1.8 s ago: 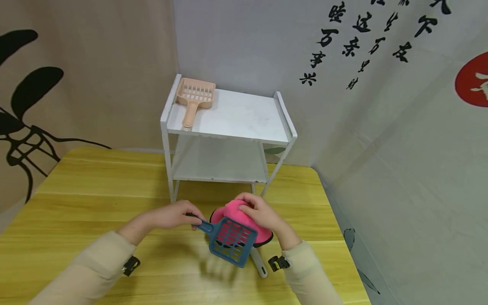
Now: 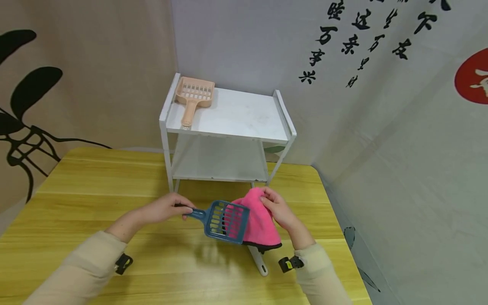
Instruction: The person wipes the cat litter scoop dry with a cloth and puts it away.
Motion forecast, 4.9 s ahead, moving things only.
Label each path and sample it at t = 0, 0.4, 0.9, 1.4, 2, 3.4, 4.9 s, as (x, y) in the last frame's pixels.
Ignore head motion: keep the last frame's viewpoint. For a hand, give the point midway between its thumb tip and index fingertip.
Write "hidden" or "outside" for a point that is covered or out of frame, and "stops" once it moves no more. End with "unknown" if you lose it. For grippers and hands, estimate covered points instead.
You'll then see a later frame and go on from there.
blue litter scoop: (221, 220) (214, 205) (221, 196) (234, 184) (242, 154) (235, 116) (228, 107)
pink cloth with black trim: (256, 220) (257, 218) (262, 221) (263, 222) (263, 222) (264, 225) (266, 226)
left hand: (190, 212) (182, 203) (188, 193) (197, 181) (204, 160) (219, 134) (225, 143)
right hand: (252, 196) (259, 193) (266, 197) (267, 198) (266, 200) (268, 202) (271, 204)

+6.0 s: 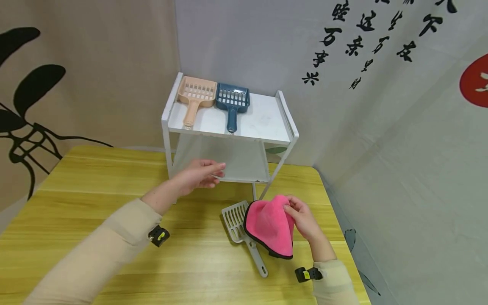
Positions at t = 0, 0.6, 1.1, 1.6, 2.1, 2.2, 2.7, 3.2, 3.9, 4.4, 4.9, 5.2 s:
white litter scoop: (241, 230) (241, 230) (241, 230) (244, 229) (244, 228) (244, 228) (245, 228) (245, 227) (232, 218) (221, 217) (220, 219) (227, 217)
left hand: (220, 168) (223, 213) (233, 238) (235, 243) (233, 246) (233, 248) (235, 250) (241, 249) (216, 230) (198, 224) (192, 222) (199, 218)
right hand: (277, 204) (280, 203) (282, 204) (284, 204) (284, 205) (284, 205) (283, 205) (286, 206) (284, 202) (286, 201) (282, 199) (265, 203)

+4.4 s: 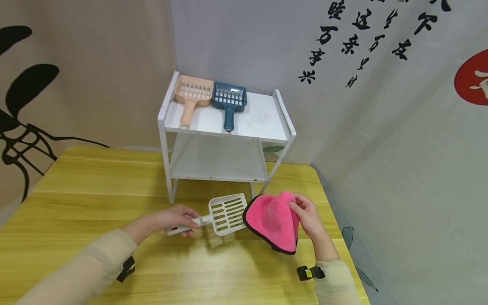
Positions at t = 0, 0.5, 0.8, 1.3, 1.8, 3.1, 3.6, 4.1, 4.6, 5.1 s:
white litter scoop: (219, 216) (218, 218) (224, 216) (226, 212) (230, 216) (230, 221) (231, 218) (230, 222) (224, 220) (220, 216)
pink cloth with black trim: (273, 221) (276, 219) (267, 223) (257, 224) (259, 232) (256, 220) (260, 218) (262, 225) (267, 221) (264, 218)
left hand: (196, 223) (190, 222) (197, 218) (205, 212) (210, 217) (209, 218) (209, 216) (203, 222) (195, 221) (194, 222)
right hand: (283, 200) (280, 198) (263, 202) (232, 215) (230, 226) (232, 203) (234, 206) (250, 208) (263, 202) (260, 200)

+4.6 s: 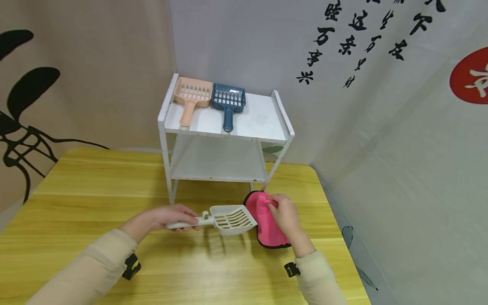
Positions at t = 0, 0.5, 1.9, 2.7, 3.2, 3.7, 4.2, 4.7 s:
white litter scoop: (224, 220) (219, 216) (226, 215) (226, 227) (232, 233) (228, 236) (226, 225) (230, 209)
pink cloth with black trim: (267, 220) (264, 218) (263, 217) (256, 216) (249, 219) (249, 222) (264, 227) (272, 226)
left hand: (195, 222) (194, 222) (200, 220) (199, 223) (203, 223) (199, 227) (195, 219) (197, 208)
right hand: (262, 201) (260, 199) (253, 202) (247, 199) (233, 203) (237, 206) (256, 203) (270, 202)

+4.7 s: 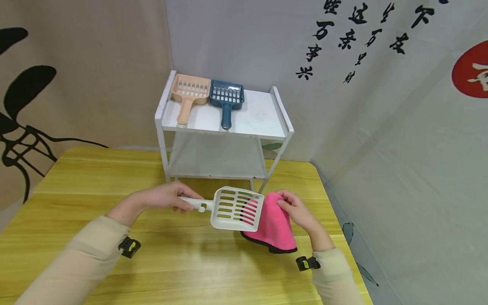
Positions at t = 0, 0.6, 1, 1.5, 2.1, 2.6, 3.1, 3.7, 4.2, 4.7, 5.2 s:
white litter scoop: (229, 208) (256, 183) (281, 153) (283, 118) (269, 112) (268, 109) (260, 106) (262, 101) stops
left hand: (196, 206) (218, 186) (242, 166) (255, 138) (254, 129) (254, 129) (257, 124) (262, 127) (262, 128) (260, 131) (255, 137)

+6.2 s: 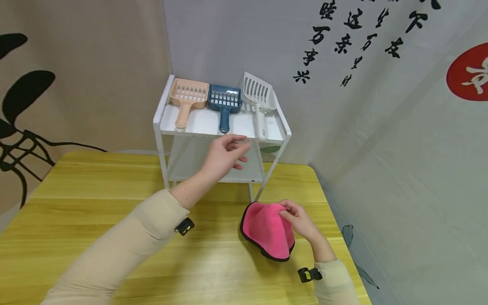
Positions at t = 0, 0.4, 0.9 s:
pink cloth with black trim: (268, 230) (281, 225) (271, 228)
left hand: (245, 142) (222, 158) (198, 162)
right hand: (272, 209) (285, 204) (264, 214)

